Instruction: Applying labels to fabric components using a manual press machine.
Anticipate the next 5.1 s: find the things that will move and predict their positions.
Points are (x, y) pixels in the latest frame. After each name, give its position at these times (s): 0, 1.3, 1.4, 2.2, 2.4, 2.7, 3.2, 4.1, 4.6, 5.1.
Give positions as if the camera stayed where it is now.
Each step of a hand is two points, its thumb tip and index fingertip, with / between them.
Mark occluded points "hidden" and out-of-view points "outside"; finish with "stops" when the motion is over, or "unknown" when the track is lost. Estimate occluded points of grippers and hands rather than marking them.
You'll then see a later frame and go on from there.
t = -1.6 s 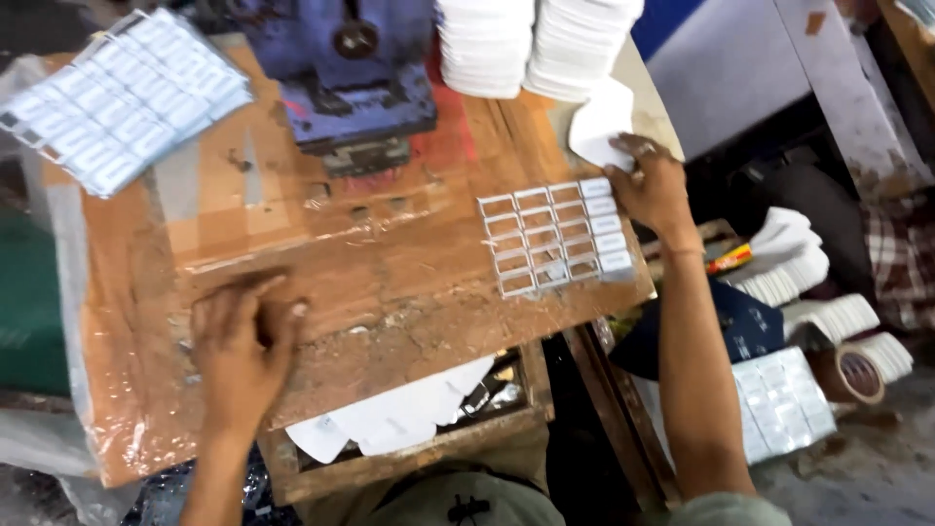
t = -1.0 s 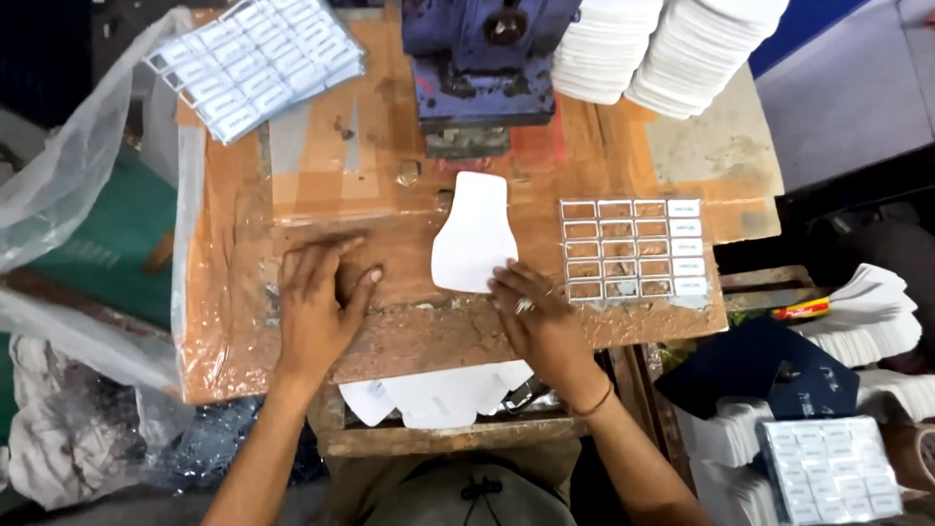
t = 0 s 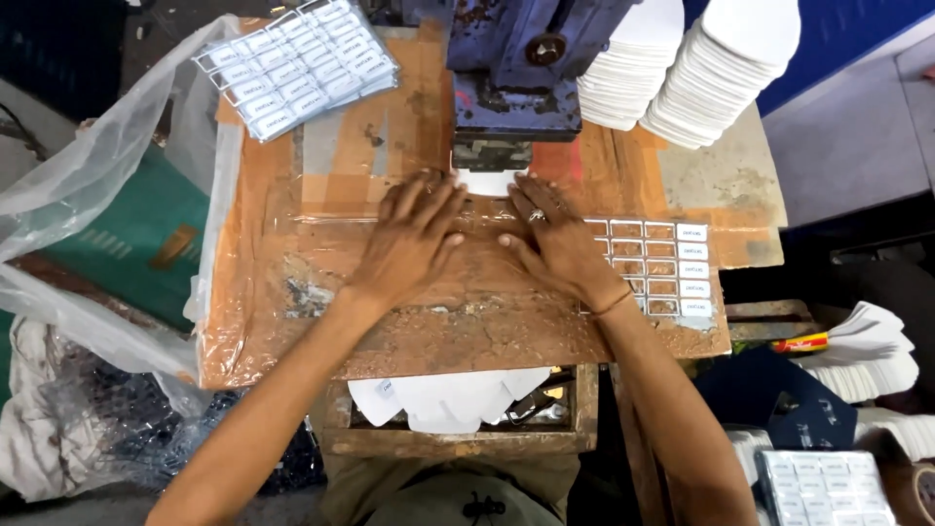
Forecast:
partly used label sheet with empty grid cells: (643, 269) (421, 247) (428, 220) (427, 207) stops
left hand: (461, 237)/(456, 187) (462, 269)/(455, 205) (470, 271)/(452, 210) (446, 234)/(450, 197) (446, 236)/(450, 197) (446, 236)/(450, 196) (451, 237)/(448, 196) (423, 334)/(401, 308) stops
right hand: (500, 244)/(514, 194) (502, 262)/(494, 258) (504, 238)/(507, 213) (497, 227)/(505, 189) (497, 227)/(503, 196) (496, 227)/(500, 203) (498, 227)/(499, 209) (527, 306)/(526, 292) (528, 308)/(528, 294) (493, 243)/(499, 254)

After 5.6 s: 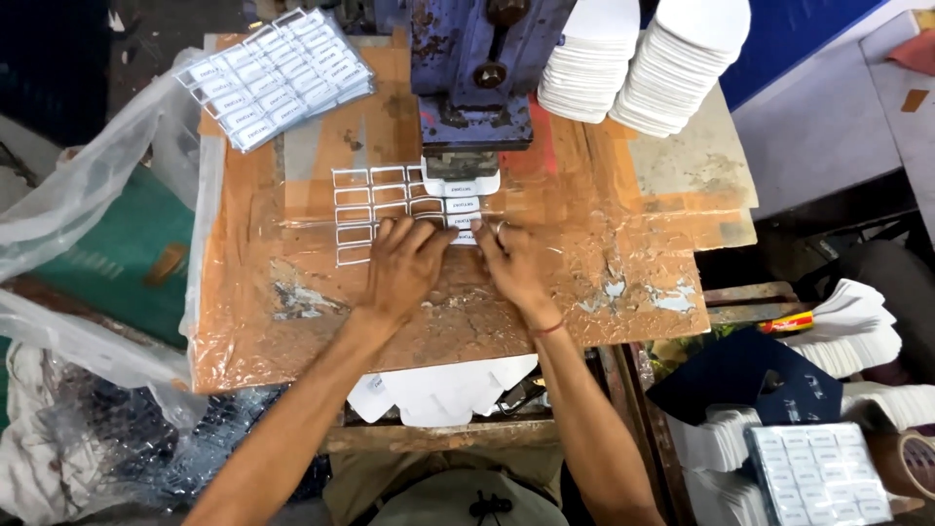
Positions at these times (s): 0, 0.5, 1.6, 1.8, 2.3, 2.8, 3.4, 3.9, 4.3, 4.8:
white fabric shoe tongue piece: (460, 178) (460, 178) (465, 174) (471, 175) (393, 217) (399, 218) (408, 232) (417, 256) (421, 259) (419, 250)
partly used label sheet with empty grid cells: (406, 212) (407, 214) (415, 213) (415, 208) (386, 329) (389, 328) (393, 332) (403, 357) (497, 322) (593, 287)
left hand: (443, 246)/(453, 230) (440, 259)/(454, 237) (465, 193)/(432, 157) (463, 184)/(438, 144) (397, 280)/(393, 242) (405, 285)/(399, 245) (439, 265)/(402, 225) (430, 287)/(419, 257) (422, 260)/(417, 262) (404, 256)/(419, 256)
right hand: (478, 227)/(482, 258) (480, 234)/(490, 265) (482, 209)/(485, 179) (480, 206)/(484, 179) (443, 292)/(444, 256) (444, 293)/(438, 264) (445, 297)/(448, 293) (442, 328)/(438, 323) (427, 415)/(414, 400) (646, 280)/(647, 275)

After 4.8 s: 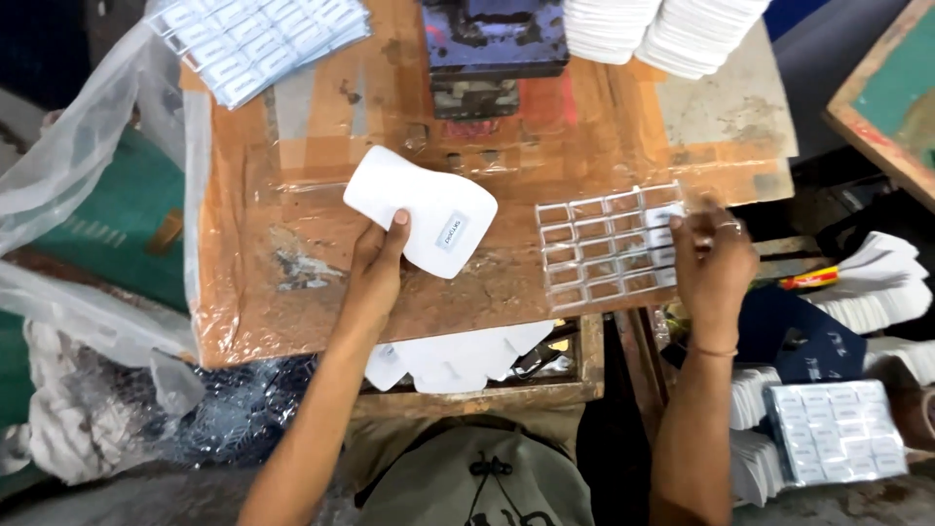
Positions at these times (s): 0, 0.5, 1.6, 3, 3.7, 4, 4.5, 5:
white fabric shoe tongue piece: (422, 209) (509, 226) (658, 170) stops
left hand: (406, 217)/(423, 215) (467, 257)/(476, 240) (358, 241)/(350, 215) (377, 245)/(378, 226) stops
right hand: (669, 236)/(670, 230) (558, 261)/(567, 225) (509, 275)/(511, 259) (505, 275)/(508, 267) stops

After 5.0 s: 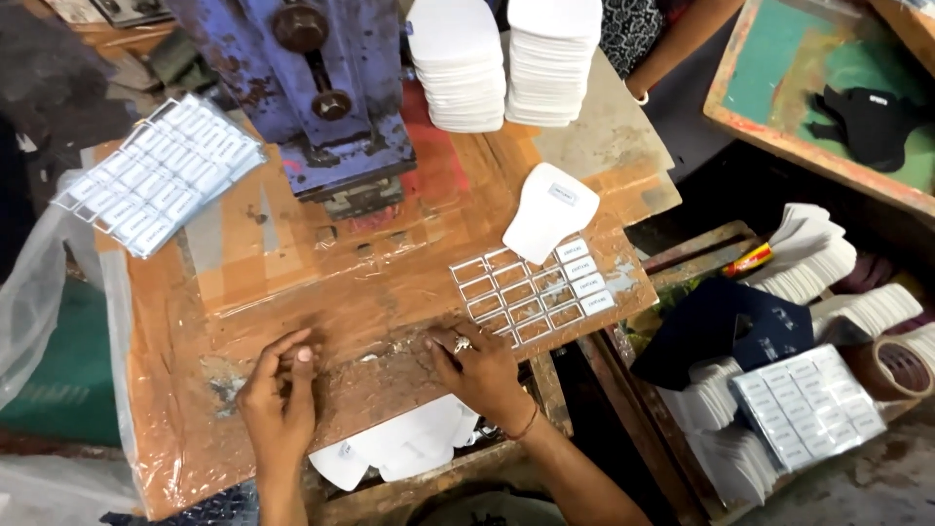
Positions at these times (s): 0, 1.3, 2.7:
right hand: (432, 343)/(436, 338) (434, 347)/(434, 337) (462, 304)/(463, 296)

